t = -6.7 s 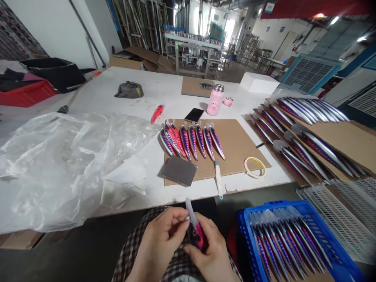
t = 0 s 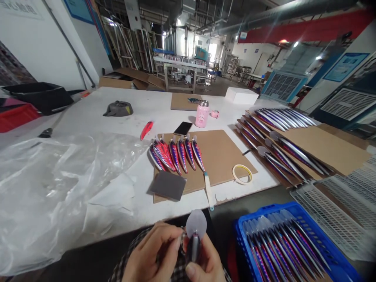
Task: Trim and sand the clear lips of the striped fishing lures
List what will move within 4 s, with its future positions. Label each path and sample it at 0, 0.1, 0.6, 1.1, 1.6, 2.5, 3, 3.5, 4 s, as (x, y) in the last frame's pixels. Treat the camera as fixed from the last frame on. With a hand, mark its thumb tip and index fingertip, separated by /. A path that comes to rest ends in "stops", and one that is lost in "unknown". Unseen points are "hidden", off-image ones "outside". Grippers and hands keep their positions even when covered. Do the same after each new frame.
striped fishing lure: (194, 247) (193, 247) (190, 248) (188, 246) (188, 247) (187, 250) (188, 251) (189, 250) (191, 250)
small trimming blade: (182, 235) (180, 234) (179, 235) (177, 231) (175, 233) (174, 233) (175, 235) hidden hidden
left hand: (178, 240)/(181, 238) (177, 239)/(181, 238) (176, 240)/(180, 238) (176, 232)/(177, 230) (174, 241)/(173, 235) (172, 236)/(174, 232) (174, 237)/(176, 234) (174, 235)/(175, 243) (174, 238)/(174, 243)
right hand: (191, 271)/(189, 230) (190, 271)/(189, 228) (177, 273)/(187, 231) (178, 268)/(186, 228) (188, 270)/(187, 228) (184, 271)/(186, 232) (186, 274)/(182, 233) (186, 270)/(186, 232) (191, 271)/(184, 234)

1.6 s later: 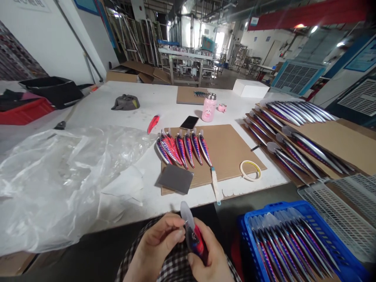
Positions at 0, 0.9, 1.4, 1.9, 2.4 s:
left hand: (182, 232)/(181, 227) (180, 228)/(182, 224) (182, 229)/(184, 226) (182, 227)/(184, 235) (182, 230)/(182, 234)

